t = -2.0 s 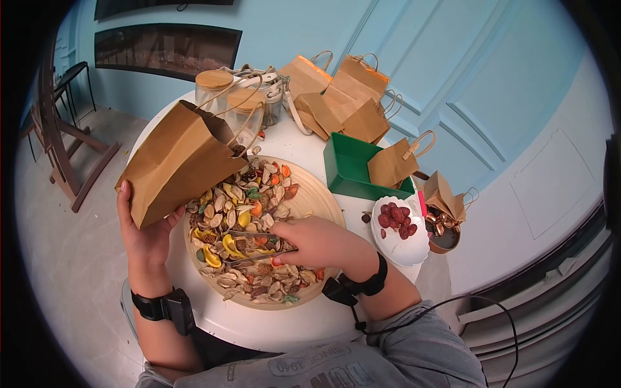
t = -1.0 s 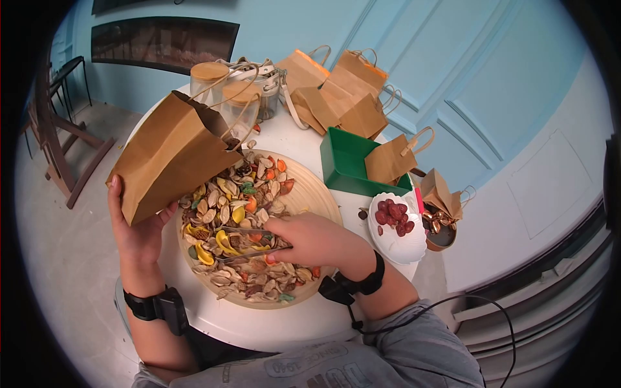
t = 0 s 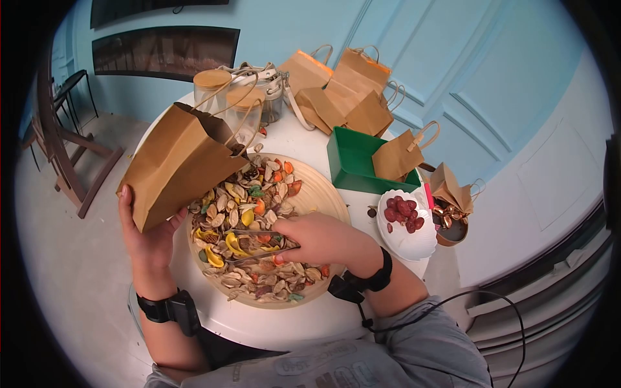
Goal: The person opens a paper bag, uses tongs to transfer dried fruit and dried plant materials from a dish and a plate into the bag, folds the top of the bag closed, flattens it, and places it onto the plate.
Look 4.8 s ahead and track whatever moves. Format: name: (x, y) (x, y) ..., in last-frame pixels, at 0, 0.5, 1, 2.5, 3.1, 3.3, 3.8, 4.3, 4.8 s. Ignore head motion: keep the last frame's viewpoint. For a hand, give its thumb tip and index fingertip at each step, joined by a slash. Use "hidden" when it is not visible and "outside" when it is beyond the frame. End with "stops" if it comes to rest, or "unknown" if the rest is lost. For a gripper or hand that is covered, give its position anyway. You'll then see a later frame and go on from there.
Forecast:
metal tongs: (258, 244) (259, 245) (254, 255) (292, 295) (275, 265) (274, 265) (273, 265) stops
right hand: (279, 259)/(282, 237) (280, 259)/(283, 237) (275, 272)/(280, 249) (318, 295)/(293, 276) (308, 270)/(289, 248) (307, 271)/(289, 249) (306, 272)/(291, 252) (302, 273)/(289, 253) (299, 273)/(292, 255)

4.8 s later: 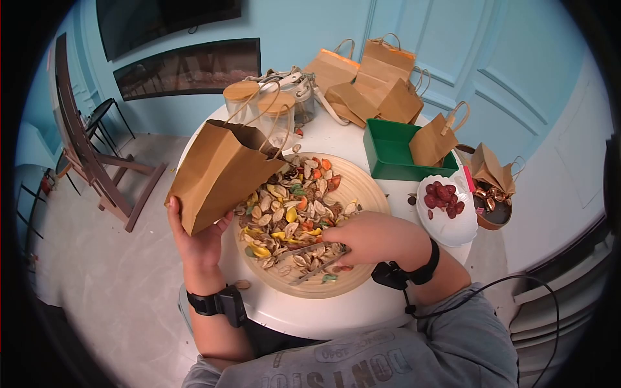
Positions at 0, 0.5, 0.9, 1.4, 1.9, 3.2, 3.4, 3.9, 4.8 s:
metal tongs: (311, 258) (309, 257) (307, 256) (305, 256) (304, 256) (301, 255) stops
right hand: (340, 264)/(334, 247) (337, 265)/(326, 243) (337, 265)/(325, 243) (334, 266)/(323, 243) (334, 265)/(322, 243) (330, 265)/(323, 243) stops

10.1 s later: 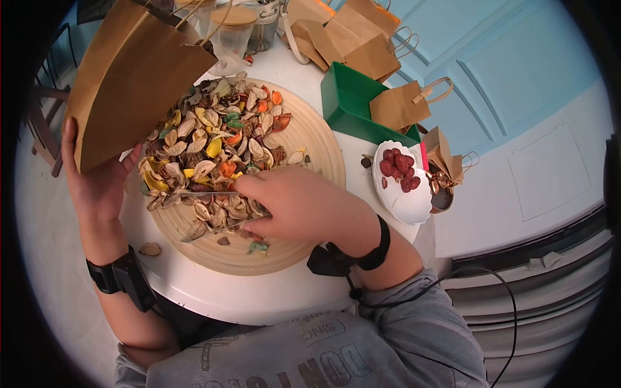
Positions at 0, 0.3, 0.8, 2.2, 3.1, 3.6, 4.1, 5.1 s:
brown paper bag with handles: (135, 81) (135, 81) (132, 82) (123, 107) (134, 84) stops

